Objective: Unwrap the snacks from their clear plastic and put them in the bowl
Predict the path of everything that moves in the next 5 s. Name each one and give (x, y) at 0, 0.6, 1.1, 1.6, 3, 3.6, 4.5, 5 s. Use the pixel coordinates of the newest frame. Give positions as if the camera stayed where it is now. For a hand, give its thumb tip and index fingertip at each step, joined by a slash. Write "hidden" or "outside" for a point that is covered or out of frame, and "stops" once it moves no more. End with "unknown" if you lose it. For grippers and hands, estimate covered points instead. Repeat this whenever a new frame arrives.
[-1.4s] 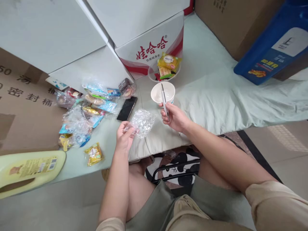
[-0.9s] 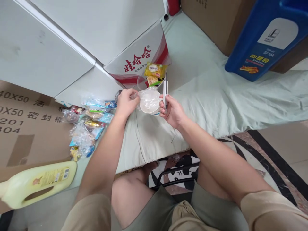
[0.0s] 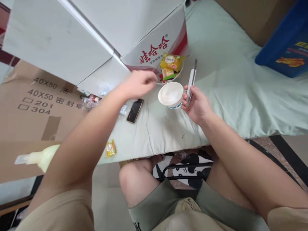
white utility knife: (192, 82) (153, 107) (154, 110) (157, 111) (162, 116) (157, 113) stops
orange snack packet: hidden hidden (95, 112) (152, 123) (146, 118) (153, 125) (152, 132) (158, 134)
clear plastic wrap: hidden hidden (92, 109) (145, 117) (138, 119) (141, 129) (140, 138) (144, 146)
left hand: (150, 87)/(152, 88) (117, 103)/(114, 106) (97, 118)/(98, 118) (153, 133)/(153, 119) (137, 123)/(133, 117) (133, 128)/(130, 122) (136, 146)/(136, 146) (136, 133)/(139, 135)
right hand: (187, 85)/(185, 89) (152, 112)/(153, 113) (153, 114)/(154, 116) (151, 123)/(157, 119) (165, 121)/(164, 114) (160, 124)/(157, 125) (154, 137)/(154, 140) (156, 137)/(152, 128)

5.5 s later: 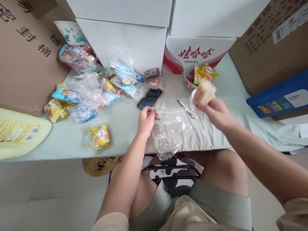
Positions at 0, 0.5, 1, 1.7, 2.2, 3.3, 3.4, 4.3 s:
orange snack packet: (204, 94) (192, 70) stops
clear plastic wrap: (172, 132) (164, 135) (170, 135) (171, 146) (177, 127) (178, 130) (184, 130) (175, 127)
left hand: (156, 107)/(154, 112) (160, 115)/(159, 115) (159, 130)/(161, 129) (163, 118)/(164, 123) (163, 114)/(163, 118) (169, 123)/(164, 115) (171, 121)/(165, 119) (164, 119)/(162, 122)
right hand: (194, 103)/(191, 103) (179, 132)/(172, 132) (183, 132)/(181, 130) (175, 150)/(178, 150) (179, 123)/(187, 127) (187, 125)/(191, 109) (188, 124)/(190, 114) (186, 127)/(184, 121)

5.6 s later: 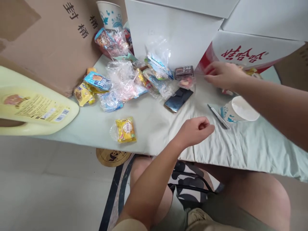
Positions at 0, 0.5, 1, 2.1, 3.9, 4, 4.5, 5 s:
brown cocoa snack packet: (184, 72) (200, 69) (200, 118) (200, 127) (231, 124) (226, 122) (214, 124) (243, 74)
clear plastic wrap: (184, 72) (199, 68) (198, 118) (195, 126) (214, 133) (209, 132) (198, 136) (194, 126)
left hand: (214, 127)/(206, 132) (202, 113)/(197, 117) (208, 119)/(200, 110) (211, 113)/(204, 116) (210, 118)/(213, 125) (209, 118)/(212, 124) (204, 116)/(197, 121) (192, 110)/(185, 116)
right hand: (205, 77)/(208, 75) (203, 77)/(205, 67) (215, 124)/(214, 118) (216, 135)/(209, 129) unknown

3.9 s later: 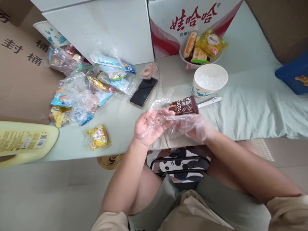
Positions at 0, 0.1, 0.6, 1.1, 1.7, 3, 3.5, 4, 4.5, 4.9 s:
brown cocoa snack packet: (183, 107) (180, 106) (171, 111) (194, 45) (193, 59) stops
clear plastic wrap: (174, 120) (171, 120) (159, 128) (155, 119) (147, 141) (165, 120) (163, 118) (164, 115) (164, 116) (162, 122)
left hand: (153, 109)/(160, 115) (154, 109)/(159, 114) (150, 108)/(148, 114) (142, 104)/(139, 113) (151, 117)/(151, 126) (150, 118)/(143, 106) (142, 114)/(139, 110) (140, 111)/(136, 107) (136, 110)/(135, 110) (133, 109)/(132, 111)

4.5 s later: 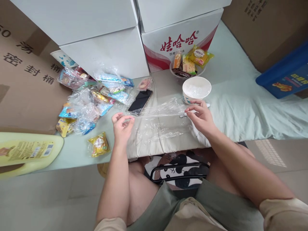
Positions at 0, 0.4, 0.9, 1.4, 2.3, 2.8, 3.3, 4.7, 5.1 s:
clear plastic wrap: (159, 123) (157, 129) (153, 129) (150, 126) (164, 129) (168, 136) (163, 140) (161, 121) (162, 126)
left hand: (133, 119)/(132, 119) (130, 118)/(130, 120) (124, 118)/(123, 119) (119, 118)/(118, 121) (144, 122)/(141, 124) (146, 122)/(145, 124) (149, 121)/(150, 123) (147, 118)/(150, 123) (157, 118)/(161, 122)
right hand: (187, 112)/(185, 113) (185, 116)/(183, 117) (183, 121)/(175, 118) (184, 115)/(180, 115) (188, 111)/(183, 107) (190, 108)/(189, 103) (166, 132)/(162, 130) (179, 117)/(176, 115) (169, 124)/(165, 121)

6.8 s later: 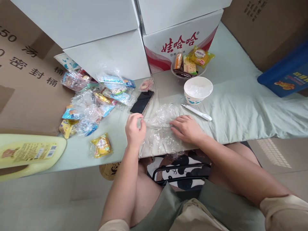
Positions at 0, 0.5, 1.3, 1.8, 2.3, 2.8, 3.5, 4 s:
left hand: (142, 121)/(143, 118) (155, 127)/(152, 124) (154, 124)/(152, 122) (154, 128)/(155, 123) (157, 128)/(155, 124) (153, 126)/(153, 121) (152, 127)/(155, 124) (151, 130)/(153, 122)

